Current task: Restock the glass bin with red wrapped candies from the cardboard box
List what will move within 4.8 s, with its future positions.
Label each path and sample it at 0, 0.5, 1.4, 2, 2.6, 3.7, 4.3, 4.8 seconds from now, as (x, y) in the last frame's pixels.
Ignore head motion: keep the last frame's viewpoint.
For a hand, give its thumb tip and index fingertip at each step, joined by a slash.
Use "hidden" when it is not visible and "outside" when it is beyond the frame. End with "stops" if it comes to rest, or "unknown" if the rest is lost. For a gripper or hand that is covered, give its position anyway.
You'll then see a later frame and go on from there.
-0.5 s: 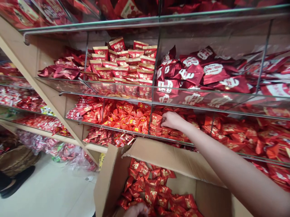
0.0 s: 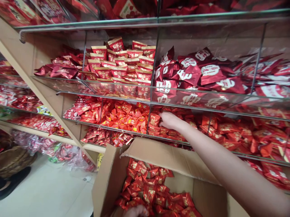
red wrapped candy: hidden hidden (165, 172) (170, 173) (166, 165) hidden hidden hidden
right hand: (161, 125)/(159, 120) (172, 121)/(169, 118) (169, 172)/(169, 172) (174, 169)/(175, 159) (175, 161)/(174, 155) (168, 119)/(164, 118) (171, 121)/(171, 119) (173, 126)/(174, 119)

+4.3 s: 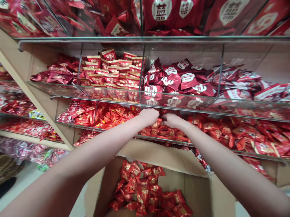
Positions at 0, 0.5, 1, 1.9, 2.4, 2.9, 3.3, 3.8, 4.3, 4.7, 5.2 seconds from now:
left hand: (157, 120)/(156, 119) (157, 119)/(155, 118) (157, 120)/(156, 118) (174, 130)/(172, 127) (170, 130)/(173, 129) (174, 130)/(173, 127) (168, 133)/(168, 128) (167, 133)/(173, 127) (148, 157)/(155, 154) (156, 120)/(157, 120) (156, 121)/(159, 119)
right hand: (162, 122)/(161, 121) (163, 127)/(164, 121) (169, 125)/(168, 122) (180, 126)/(176, 125) (176, 122)/(176, 124) (179, 134)/(177, 130) (177, 133)/(178, 132) (179, 132)/(178, 131) (175, 152)/(174, 152) (165, 124)/(165, 124) (168, 126)/(167, 123)

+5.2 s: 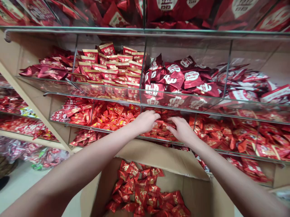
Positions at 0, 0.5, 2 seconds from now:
left hand: (157, 122)/(160, 120) outside (155, 193)/(153, 181)
right hand: (169, 128)/(167, 124) (178, 211)/(170, 193) (159, 191)/(160, 201)

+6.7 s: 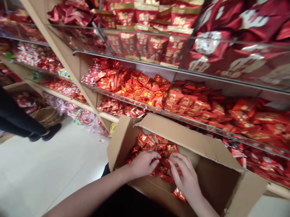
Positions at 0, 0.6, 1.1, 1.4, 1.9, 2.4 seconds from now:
red wrapped candy: hidden (165, 164) (169, 164) (186, 151) (181, 145) (181, 149)
left hand: (158, 163)/(162, 162) (162, 177)/(167, 157) (181, 171)/(185, 165) (187, 151)/(186, 144) (183, 151)/(180, 139) (180, 156)/(180, 145)
right hand: (170, 164)/(169, 155) (171, 166)/(167, 163) (179, 163)/(176, 166) (196, 145)/(191, 144) (190, 143)/(186, 148) (181, 154)/(180, 150)

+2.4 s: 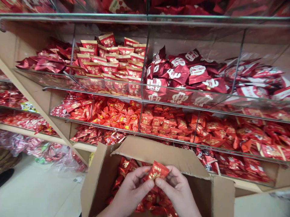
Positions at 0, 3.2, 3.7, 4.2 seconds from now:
right hand: (156, 179)/(157, 174) (159, 108)/(159, 107) (168, 112)/(166, 113) (157, 117)/(154, 112)

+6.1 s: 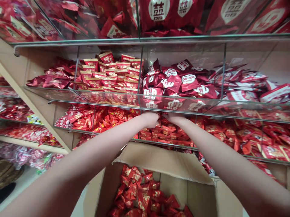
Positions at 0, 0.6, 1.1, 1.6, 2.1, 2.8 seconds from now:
left hand: (159, 125)/(157, 122) (160, 119)/(160, 115) (159, 128)/(159, 128) (152, 162)/(158, 160) unknown

